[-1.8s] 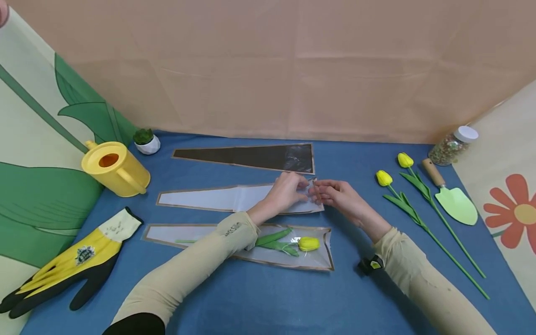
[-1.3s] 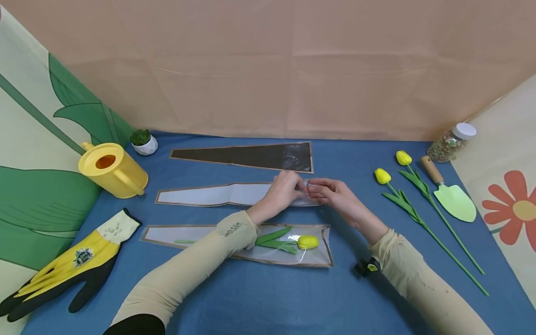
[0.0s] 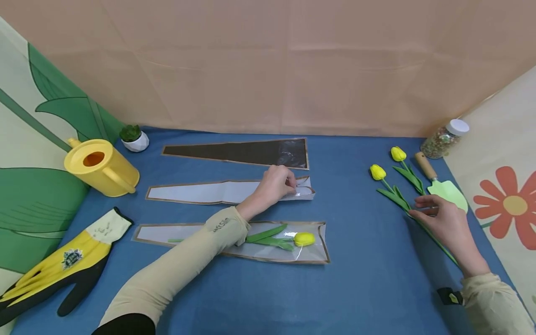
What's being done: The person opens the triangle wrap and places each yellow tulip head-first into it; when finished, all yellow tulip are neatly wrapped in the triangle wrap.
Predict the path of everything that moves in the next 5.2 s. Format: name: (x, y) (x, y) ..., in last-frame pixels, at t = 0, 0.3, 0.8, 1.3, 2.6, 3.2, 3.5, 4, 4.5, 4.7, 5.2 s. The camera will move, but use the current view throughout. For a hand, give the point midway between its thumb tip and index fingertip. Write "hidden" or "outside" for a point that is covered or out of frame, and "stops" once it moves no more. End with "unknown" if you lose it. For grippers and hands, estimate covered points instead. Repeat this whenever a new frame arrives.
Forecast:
yellow tulip: (419, 221) (419, 221) (419, 221) (419, 221) (416, 184) (409, 179) (409, 178) (385, 181) (359, 184) (356, 184) (346, 187)
right hand: (407, 207) (413, 217) (412, 221) (414, 220) (410, 187) (399, 184) (396, 180) (372, 182) (352, 186) (349, 186) (341, 190)

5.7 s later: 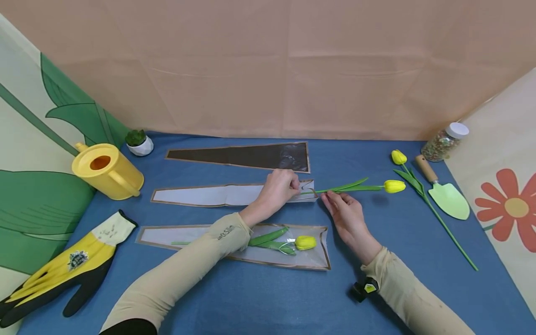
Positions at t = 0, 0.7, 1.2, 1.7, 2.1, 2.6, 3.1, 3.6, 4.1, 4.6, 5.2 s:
yellow tulip: (329, 191) (317, 190) (310, 190) (306, 190) (303, 188) (302, 188) (298, 188) (294, 195) stops
right hand: (327, 192) (312, 190) (307, 190) (303, 190) (299, 189) (298, 188) (301, 190) (317, 191) (340, 189) (339, 193) (336, 192)

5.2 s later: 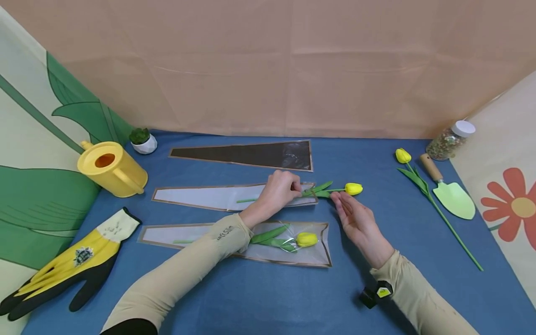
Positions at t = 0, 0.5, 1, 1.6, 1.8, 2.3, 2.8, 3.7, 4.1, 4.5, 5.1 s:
yellow tulip: (296, 195) (299, 196) (295, 193) (283, 192) (281, 192) (273, 193) (270, 193) (266, 195) (267, 197) (268, 198) (260, 198)
right hand: (338, 191) (337, 190) (333, 188) (320, 189) (318, 189) (311, 187) (306, 188) (320, 189) (328, 189) (334, 190) (326, 192)

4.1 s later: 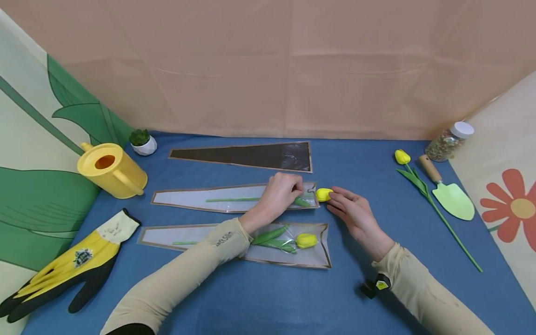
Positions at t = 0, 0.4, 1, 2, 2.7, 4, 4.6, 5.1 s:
yellow tulip: (266, 198) (267, 199) (259, 200) (246, 200) stops
left hand: (299, 192) (301, 194) (305, 196) (305, 195) (310, 193) (294, 150) (295, 155) (295, 156)
right hand: (328, 190) (334, 191) (326, 193) (311, 194) (318, 191) (316, 154) (311, 151) (308, 150)

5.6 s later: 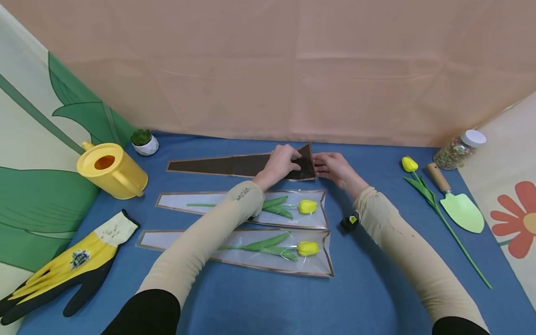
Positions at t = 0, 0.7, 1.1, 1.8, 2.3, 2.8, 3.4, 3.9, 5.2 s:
right hand: (311, 156) (305, 159) (308, 159) (305, 160) (306, 160) (311, 160) (312, 161) (314, 158) (365, 168)

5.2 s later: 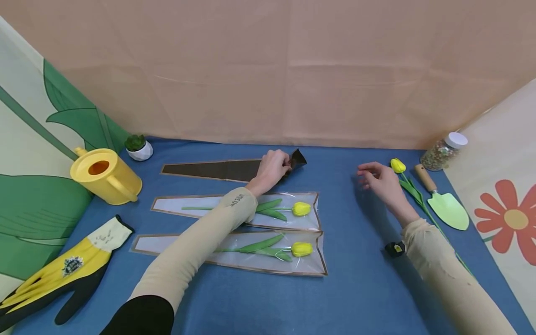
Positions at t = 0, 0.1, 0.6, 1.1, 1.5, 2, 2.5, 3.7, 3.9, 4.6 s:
yellow tulip: (428, 214) (428, 214) (428, 214) (428, 214) (428, 214) (427, 214) (420, 201) (372, 145) (363, 147) (347, 158)
right hand: (355, 170) (368, 173) (405, 188) (421, 198) (425, 207) (422, 212) (413, 199) (359, 147) (351, 147) (342, 159)

